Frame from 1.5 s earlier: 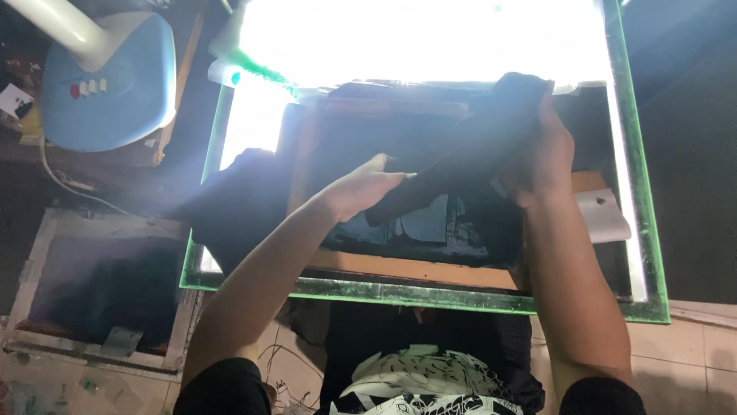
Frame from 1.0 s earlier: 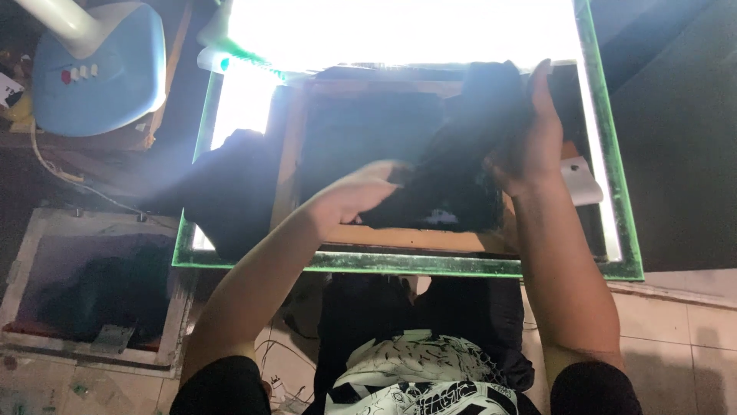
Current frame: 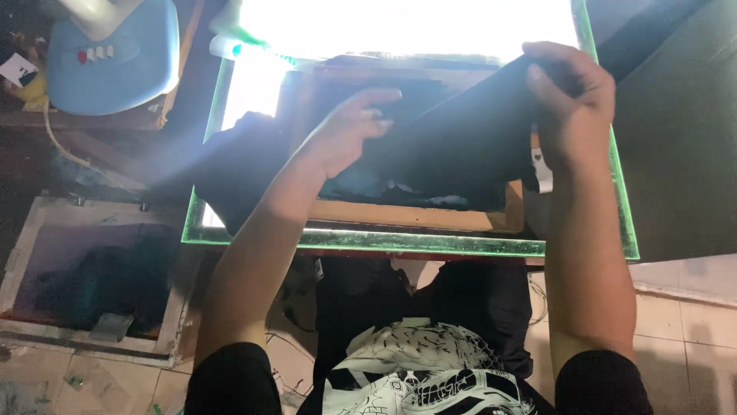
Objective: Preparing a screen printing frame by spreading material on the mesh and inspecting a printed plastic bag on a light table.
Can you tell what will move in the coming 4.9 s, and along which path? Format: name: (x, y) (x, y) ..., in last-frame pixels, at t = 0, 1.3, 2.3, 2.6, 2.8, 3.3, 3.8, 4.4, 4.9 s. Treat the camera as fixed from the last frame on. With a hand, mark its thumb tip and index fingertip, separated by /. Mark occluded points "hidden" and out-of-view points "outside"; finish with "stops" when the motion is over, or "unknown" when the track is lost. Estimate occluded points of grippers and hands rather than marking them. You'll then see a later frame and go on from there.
black wiping cloth: (466, 133) (441, 115) (427, 108) (428, 108) (442, 108) (430, 135) (445, 137) (456, 137) (447, 126)
left hand: (385, 123)/(399, 98) (365, 54)/(357, 80) (430, 72)/(440, 72) (409, 55)/(418, 53) (410, 63)/(409, 49) (409, 89)/(400, 73) (416, 104)/(410, 103) (438, 122)/(439, 124) (424, 100)/(431, 80)
right hand: (526, 74)/(527, 53) (527, 65)/(550, 67) (442, 99)/(465, 51) (476, 82)/(469, 99) (487, 66)/(481, 91) (458, 115)/(470, 75) (459, 122)/(462, 110) (469, 102)/(469, 87) (445, 139)/(471, 95)

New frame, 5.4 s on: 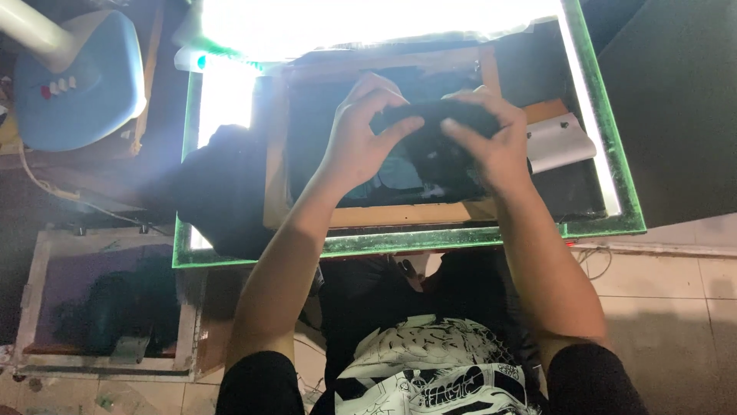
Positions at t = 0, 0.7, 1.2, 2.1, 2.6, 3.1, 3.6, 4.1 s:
black wiping cloth: (435, 138) (390, 120) (388, 148) (406, 143) (403, 141) (402, 121) (385, 107) (393, 119)
left hand: (415, 110)/(412, 104) (346, 139)/(351, 116) (343, 167)/(349, 135) (341, 148)/(346, 128) (339, 147)/(344, 130) (343, 154)/(345, 156) (339, 155)/(350, 135) (339, 157)/(349, 138)
right hand: (434, 125)/(441, 100) (396, 139)/(382, 109) (390, 165)/(387, 139) (421, 159)/(423, 147) (423, 152)/(391, 158) (414, 141)/(392, 124) (399, 133)/(387, 109) (411, 142)/(396, 127)

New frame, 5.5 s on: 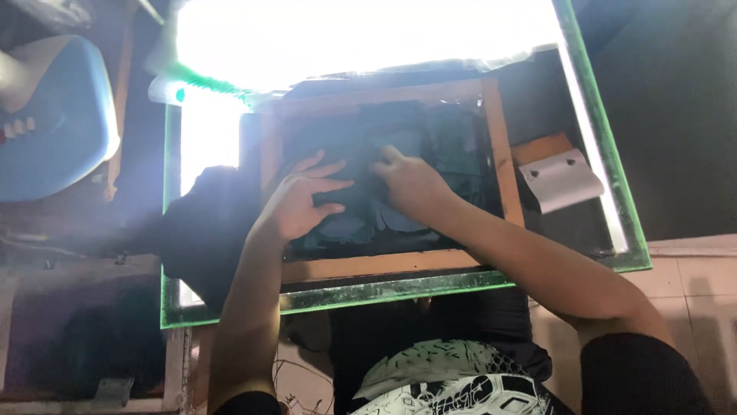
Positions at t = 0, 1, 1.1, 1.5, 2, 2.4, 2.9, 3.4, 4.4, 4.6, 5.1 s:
black wiping cloth: (371, 171) (431, 203) (432, 206) (440, 188) (405, 139) (360, 149) (351, 158) (345, 174) (356, 174) (370, 155) (389, 157)
left hand: (345, 206)/(354, 181) (343, 205)/(352, 177) (343, 204)/(353, 177) (343, 205)/(352, 177) (342, 207)/(349, 180) (344, 207)/(347, 181) (325, 192)/(315, 161) (317, 194)/(315, 167) stops
right hand: (398, 188)/(383, 182) (453, 224)/(434, 198) (456, 228)/(440, 201) (461, 212)/(449, 186) (421, 159)/(415, 147) (382, 150)/(373, 146) (377, 164)/(347, 163) (376, 176)/(352, 177) (391, 186)/(359, 186) (390, 179)/(373, 178) (404, 180)/(388, 179)

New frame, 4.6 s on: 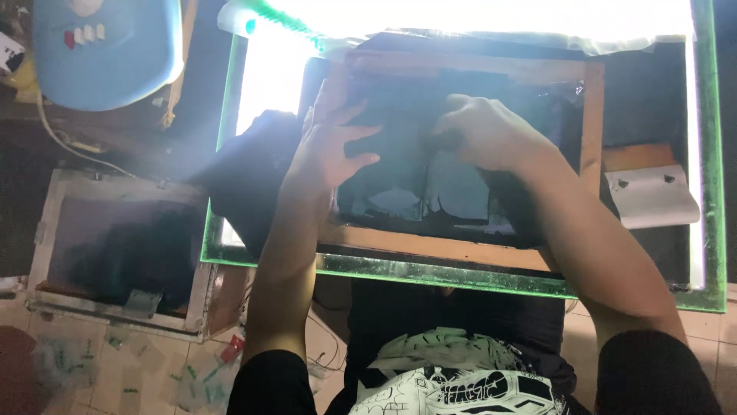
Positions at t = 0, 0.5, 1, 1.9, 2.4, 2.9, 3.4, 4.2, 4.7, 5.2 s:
black wiping cloth: (440, 129) (464, 136) (466, 129) (497, 152) (511, 189) (513, 199) (511, 194) stops
left hand: (375, 155)/(382, 127) (375, 156)/(378, 129) (376, 158)/(382, 129) (373, 156)/(383, 128) (400, 170)/(404, 136) (479, 178)/(470, 181) (469, 160)/(463, 175) (471, 178)/(464, 177) (458, 211)/(450, 217) (350, 318)/(351, 309)
right hand: (456, 159)/(437, 154) (475, 164)/(455, 159) (486, 156)/(461, 153) (515, 165)/(496, 155) (525, 204)/(512, 190) (516, 199)/(515, 194) (511, 198)/(515, 198) (518, 201)/(518, 196) (522, 201)/(518, 196) (518, 198)/(522, 191)

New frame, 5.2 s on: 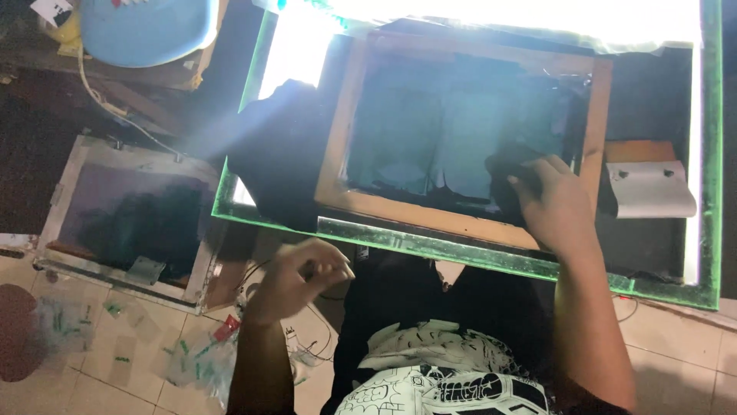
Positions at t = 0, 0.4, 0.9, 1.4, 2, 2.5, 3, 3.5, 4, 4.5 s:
black wiping cloth: (515, 173) (515, 172) (508, 170) (506, 171) (481, 160) (484, 177) (440, 161) (467, 127) (446, 146) (464, 101)
left hand: (345, 272)/(346, 263) (303, 280)/(308, 277) (380, 264)/(384, 249) (431, 157)/(421, 160) (367, 78)/(360, 46) (346, 94)/(344, 44) (349, 102)/(361, 48) (356, 110)/(375, 57) (361, 108)/(370, 53) (360, 92)/(375, 59)
right hand: (516, 178)/(521, 172) (513, 175)/(522, 165) (516, 190)/(519, 177) (516, 190)/(515, 180) (484, 187)/(491, 173) (489, 196)/(493, 183) (475, 175)/(453, 155) (482, 146)/(469, 139) (480, 145)/(471, 139) (460, 116)/(460, 111)

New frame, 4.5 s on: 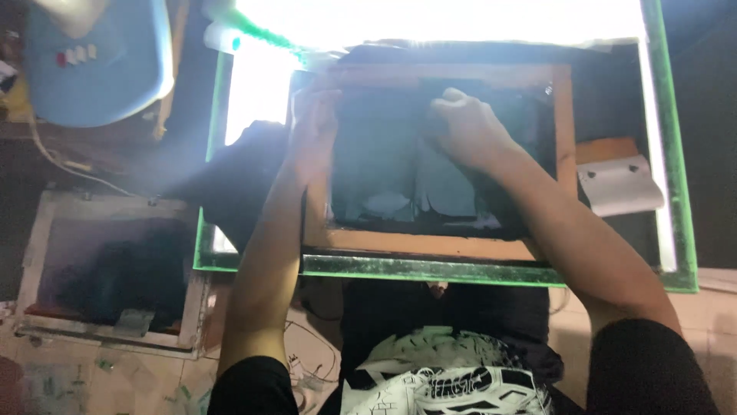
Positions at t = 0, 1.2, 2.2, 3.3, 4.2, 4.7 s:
black wiping cloth: (435, 119) (385, 163) (450, 156) (443, 154) (431, 138) (418, 163)
left hand: (331, 123)/(341, 90) (325, 129)/(343, 94) (338, 137)/(354, 112) (344, 131)/(354, 105) stops
right hand: (434, 133)/(433, 129) (395, 163)/(369, 167) (464, 190)/(434, 178) (451, 174)/(449, 164) (445, 144)/(441, 131) (441, 162)/(428, 151)

